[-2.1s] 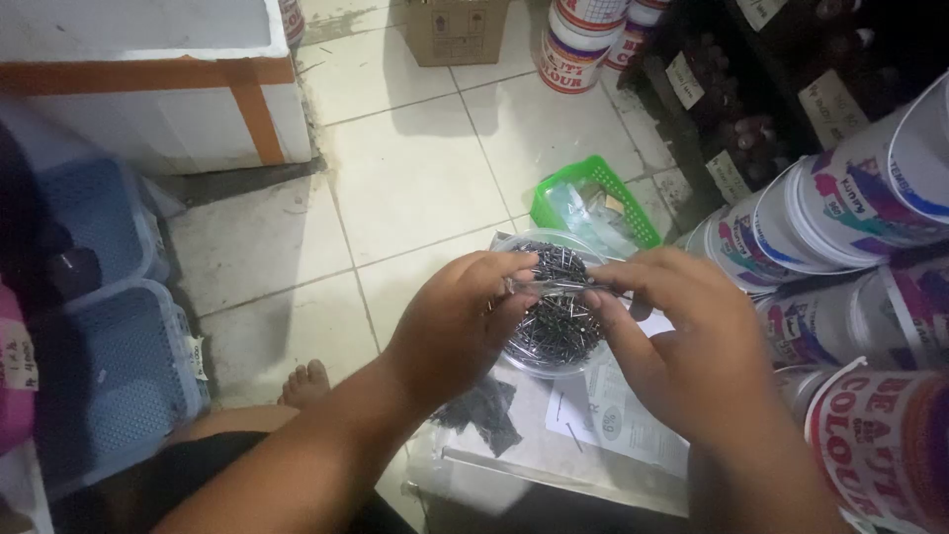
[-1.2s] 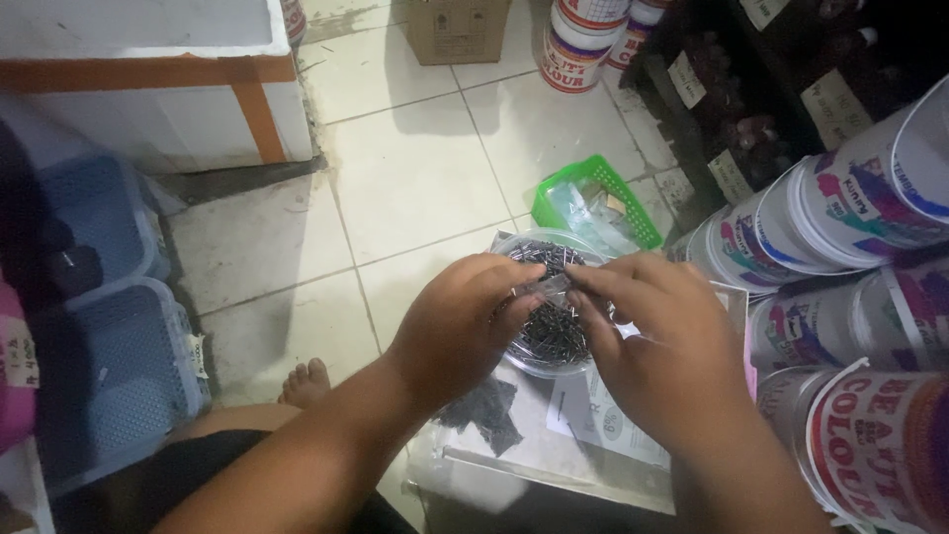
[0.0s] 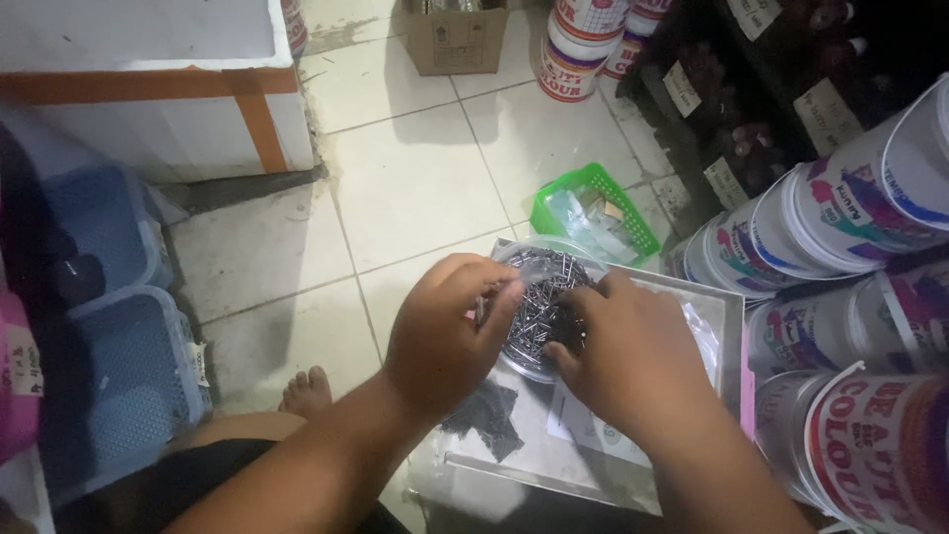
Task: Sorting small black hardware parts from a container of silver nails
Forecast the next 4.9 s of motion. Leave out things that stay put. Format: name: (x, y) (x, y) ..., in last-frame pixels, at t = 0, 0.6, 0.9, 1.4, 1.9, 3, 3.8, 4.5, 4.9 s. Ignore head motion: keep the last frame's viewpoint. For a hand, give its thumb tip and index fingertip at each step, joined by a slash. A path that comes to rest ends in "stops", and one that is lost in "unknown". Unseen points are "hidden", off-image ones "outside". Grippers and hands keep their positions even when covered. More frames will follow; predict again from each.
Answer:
small clear plastic bag: (519, 279) (521, 277) (521, 289) (537, 292) (529, 290) (523, 300) (543, 297) stops
pinch of silver nails: hidden hidden hidden hidden hidden (577, 299) (579, 295) (570, 290) (562, 284)
left hand: (514, 287)/(514, 275) (518, 281)/(517, 284) (522, 295)/(519, 284) (524, 306)/(511, 307) (523, 289)/(508, 287) (523, 298)/(534, 272) (529, 299)/(535, 267) (521, 314)/(539, 275) (533, 311)/(538, 273)
right hand: (548, 355)/(570, 310) (558, 338)/(560, 325) (562, 340)/(568, 336) (562, 336)/(568, 329) (558, 322)/(570, 317) (584, 315)/(578, 296) (591, 310)/(580, 293) (573, 316)/(570, 281) (573, 297)/(572, 281)

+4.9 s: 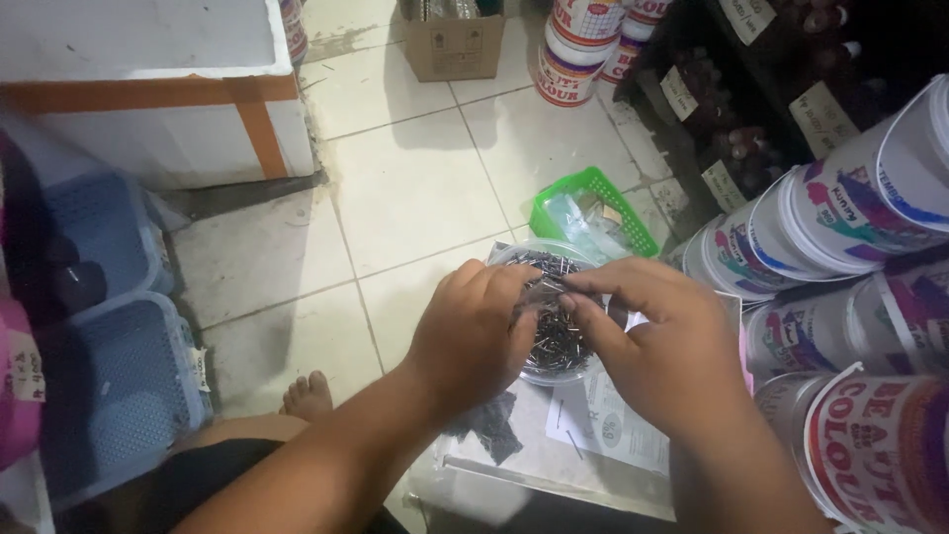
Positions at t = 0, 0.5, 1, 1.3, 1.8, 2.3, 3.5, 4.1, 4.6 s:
small clear plastic bag: (534, 295) (536, 296) (533, 297) (533, 297) (506, 287) (535, 293) (518, 286) (541, 304) (539, 315)
left hand: (529, 314)/(534, 276) (528, 315)/(531, 274) (527, 317)/(532, 272) (529, 316)/(532, 274) (521, 298)/(522, 256) (532, 318)/(516, 245) (517, 297)/(515, 301) (531, 303)/(526, 309) (530, 305)/(528, 303)
right hand: (567, 299)/(566, 283) (575, 291)/(573, 265) (567, 295)/(562, 272) (571, 296)/(568, 269) (557, 317)/(549, 272) (542, 318)/(543, 312) (540, 333)/(548, 321) (551, 323)/(566, 296) (546, 315)/(549, 301)

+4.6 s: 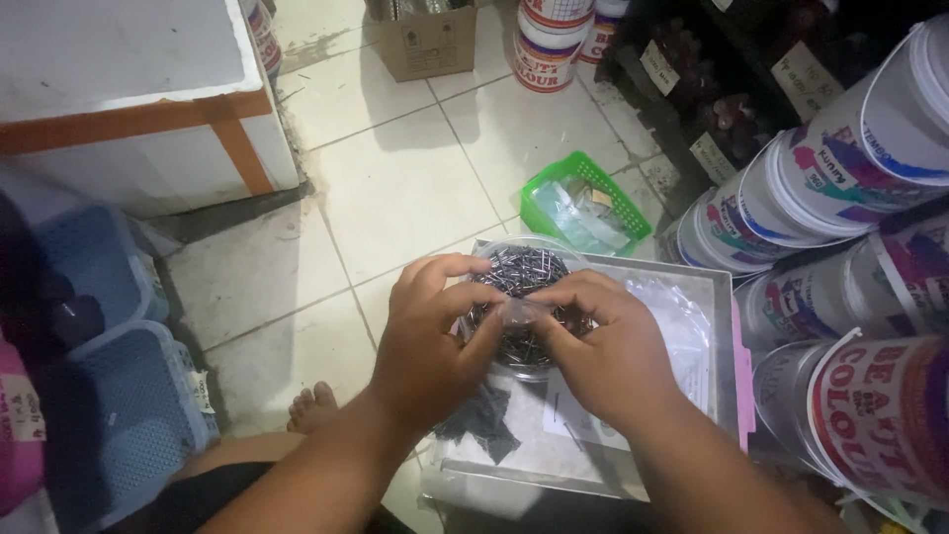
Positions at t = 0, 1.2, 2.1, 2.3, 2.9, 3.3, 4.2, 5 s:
small clear plastic bag: (516, 313) (485, 304) (483, 309) (491, 314) (497, 311) (505, 319) (522, 297) (526, 303)
pinch of silver nails: hidden hidden hidden hidden hidden (541, 293) (562, 274) (564, 277)
left hand: (505, 304)/(503, 302) (508, 300)/(488, 305) (513, 300)/(500, 258) (530, 326)/(514, 282) (530, 320)/(519, 292) (529, 334)/(525, 296) (554, 303)/(515, 301) (541, 312)/(521, 302)
right hand: (524, 312)/(526, 297) (519, 368)/(523, 283) (533, 324)/(543, 302) (536, 321)/(547, 298) (536, 329)/(553, 310) (547, 323)/(550, 309) (576, 290)/(566, 268) (570, 292)/(564, 277)

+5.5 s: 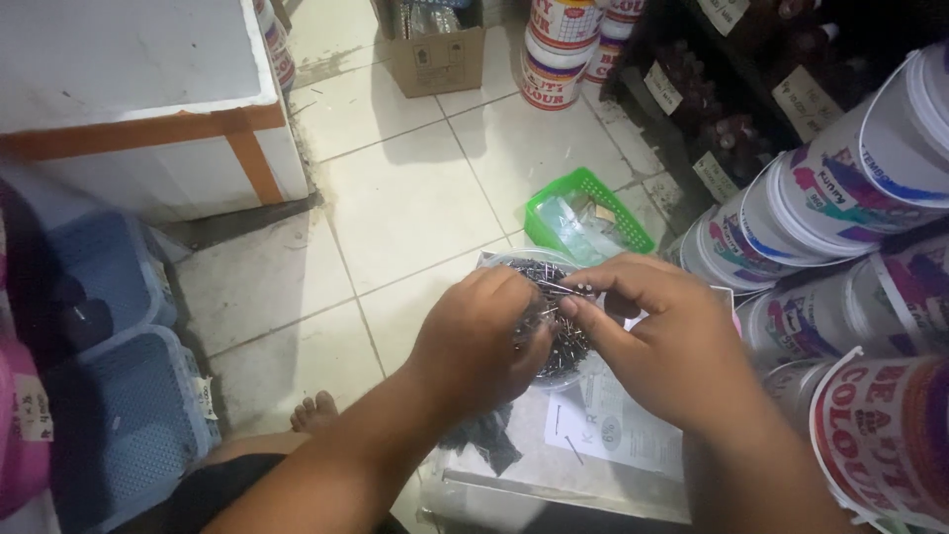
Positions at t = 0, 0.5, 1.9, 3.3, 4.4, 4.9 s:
pinch of silver nails: (565, 289) (574, 288) (551, 301) (539, 297) hidden hidden
right hand: (568, 305)/(561, 286) (578, 303)/(571, 285) (556, 320)/(550, 301) (549, 309)/(542, 293) (550, 312)/(535, 302) (538, 327)/(539, 291)

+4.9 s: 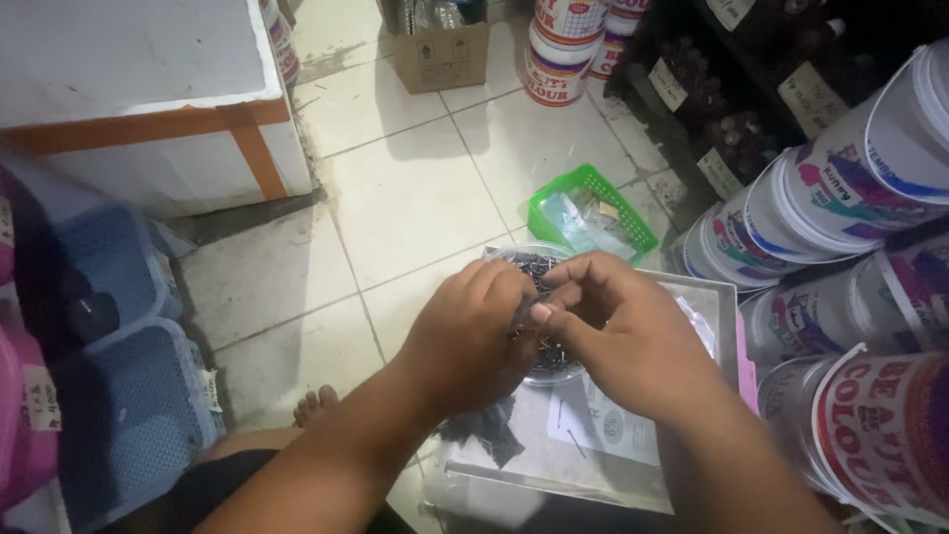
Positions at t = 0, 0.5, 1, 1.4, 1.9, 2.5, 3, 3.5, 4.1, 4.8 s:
small clear plastic bag: (525, 310) (532, 317) (526, 308) (525, 300) (527, 294) (520, 291) (514, 307) stops
left hand: (547, 308)/(528, 308) (525, 330)/(526, 306) (528, 327)/(516, 305) (527, 333)/(514, 285) (508, 325)/(515, 285) (503, 302)/(514, 279) (517, 307)/(513, 296) (520, 311)/(518, 305) (526, 312)/(523, 281) (513, 325)/(520, 282)
right hand: (540, 320)/(542, 284) (570, 322)/(560, 292) (575, 286)/(570, 286) (539, 359)/(580, 338) (546, 347)/(579, 319) (551, 334)/(571, 320) (558, 332)/(561, 323) (574, 317)/(564, 297) (576, 327)/(561, 300) (561, 358)/(568, 315)

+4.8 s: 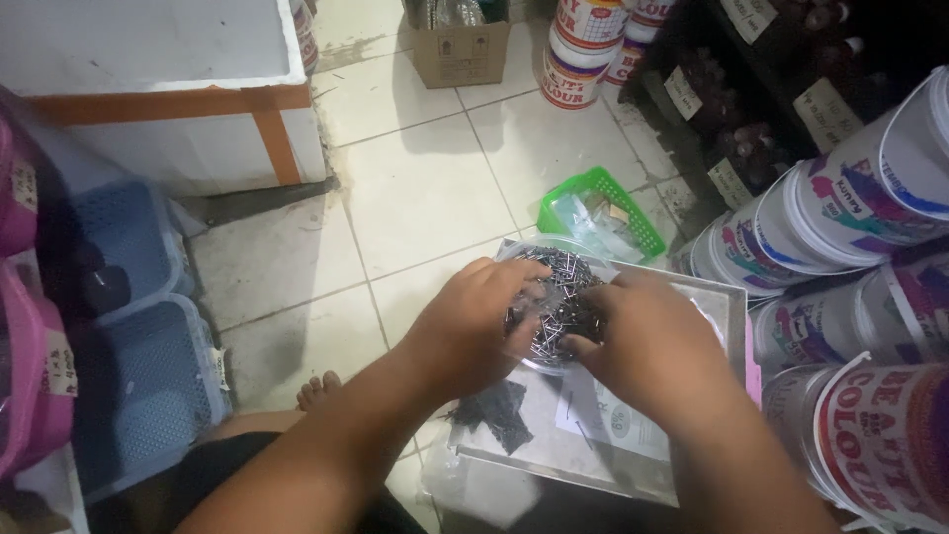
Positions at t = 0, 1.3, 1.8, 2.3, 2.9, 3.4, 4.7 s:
small clear plastic bag: (531, 298) (540, 299) (548, 298) (552, 294) (549, 296) (548, 295) (526, 307)
pinch of silver nails: hidden (579, 288) (598, 273) (580, 277) (574, 284) (566, 284) hidden
right hand: (579, 349)/(586, 308) (597, 300)/(594, 284) (602, 284)/(605, 275) (588, 289)/(590, 267) (588, 297)/(589, 275) (576, 295)/(573, 270) (572, 333)/(589, 329)

